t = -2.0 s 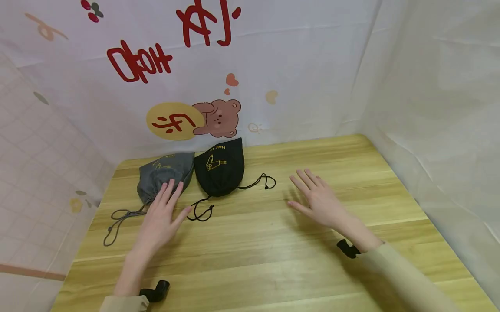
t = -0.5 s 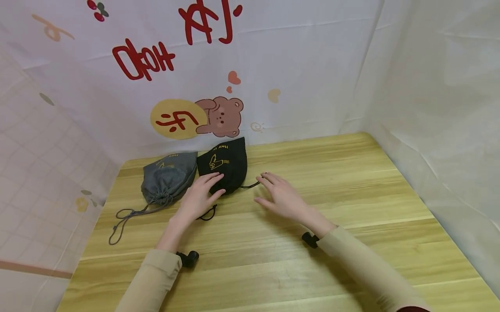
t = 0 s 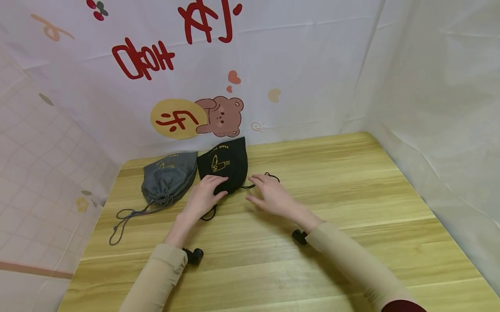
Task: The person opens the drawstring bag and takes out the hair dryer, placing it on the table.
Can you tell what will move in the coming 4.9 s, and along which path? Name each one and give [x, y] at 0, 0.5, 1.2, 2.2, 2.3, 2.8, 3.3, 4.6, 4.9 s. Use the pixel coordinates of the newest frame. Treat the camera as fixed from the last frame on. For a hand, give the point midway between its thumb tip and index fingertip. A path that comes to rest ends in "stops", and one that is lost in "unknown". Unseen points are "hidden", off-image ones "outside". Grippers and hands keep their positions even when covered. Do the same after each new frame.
black drawstring bag: [224, 165] [224, 165] [225, 165] [243, 170] [247, 171] [251, 173] stops
left hand: [228, 187] [229, 186] [233, 187] [254, 193] [257, 194] [261, 197] [259, 196] [257, 196] [252, 192]
right hand: [247, 187] [244, 185] [239, 192] [260, 197] [264, 199] [268, 203] [268, 201] [268, 200] [272, 201]

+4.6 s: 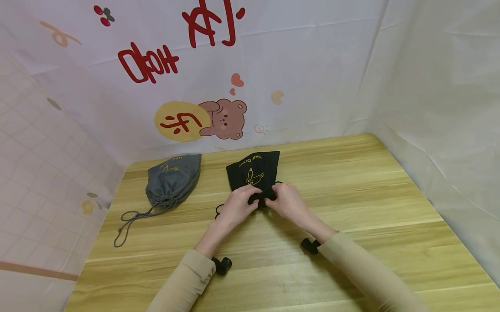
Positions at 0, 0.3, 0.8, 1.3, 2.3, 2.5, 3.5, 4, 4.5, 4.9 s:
left hand: [260, 198] [255, 193] [260, 192] [257, 193] [256, 186] [257, 186] [245, 181] [252, 182] [247, 186] [240, 179]
right hand: [271, 202] [275, 202] [271, 202] [272, 198] [277, 198] [274, 197] [282, 196] [279, 198] [282, 198] [288, 197]

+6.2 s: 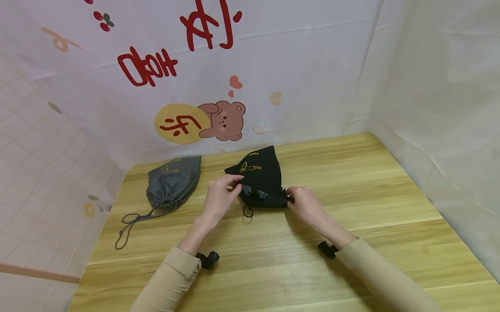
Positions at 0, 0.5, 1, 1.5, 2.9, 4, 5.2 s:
left hand: [243, 181] [237, 179] [240, 182] [251, 188] [258, 187] [246, 182] [239, 180]
right hand: [289, 200] [291, 200] [292, 203] [292, 203] [276, 196] [268, 189] [252, 201]

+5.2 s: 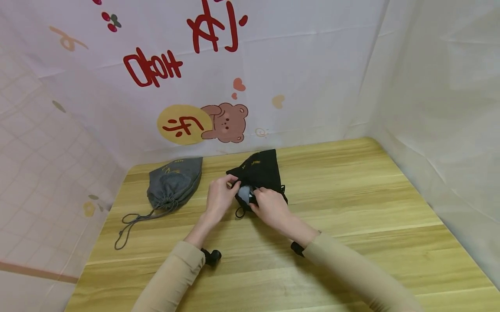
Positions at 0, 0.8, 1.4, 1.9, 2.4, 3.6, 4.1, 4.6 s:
white hair dryer with black cord: hidden hidden hidden [254, 202] [254, 209] [264, 199] stops
left hand: [241, 182] [240, 182] [245, 182] [247, 183] [259, 188] [262, 184] [265, 186] [268, 184]
right hand: [254, 203] [249, 203] [254, 202] [259, 210] [259, 216] [274, 205] stops

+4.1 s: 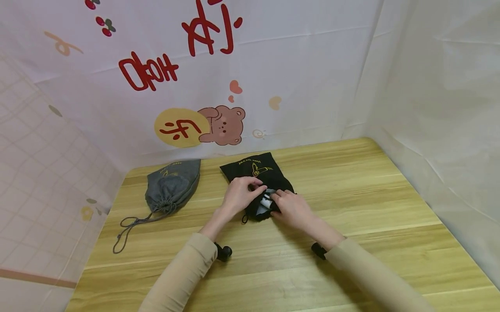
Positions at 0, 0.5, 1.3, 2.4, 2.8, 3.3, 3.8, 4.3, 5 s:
white hair dryer with black cord: [266, 202] [265, 204] [274, 200] [274, 196] [277, 192] [276, 194] [276, 196] [276, 198] [274, 199]
left hand: [265, 187] [267, 185] [271, 181] [269, 177] [267, 184] [266, 189] [269, 186] [268, 183] [265, 189]
right hand: [274, 207] [271, 207] [270, 218] [271, 215] [280, 209] [279, 213] [274, 215] [272, 220] [277, 212]

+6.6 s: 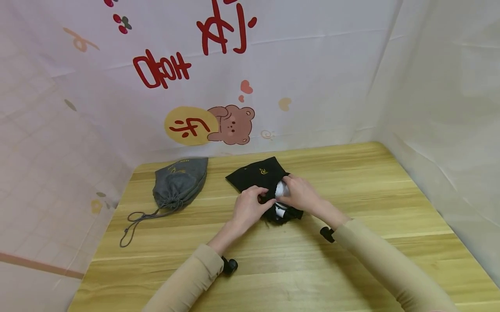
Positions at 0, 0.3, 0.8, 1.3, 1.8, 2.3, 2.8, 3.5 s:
black drawstring bag: [261, 179] [261, 179] [263, 178] [267, 178] [265, 179] [272, 177] [273, 174] [270, 173]
left hand: [272, 197] [270, 195] [268, 190] [267, 187] [267, 197] [264, 190] [266, 187] [266, 191]
right hand: [281, 193] [280, 192] [282, 190] [285, 195] [283, 193] [289, 198] stops

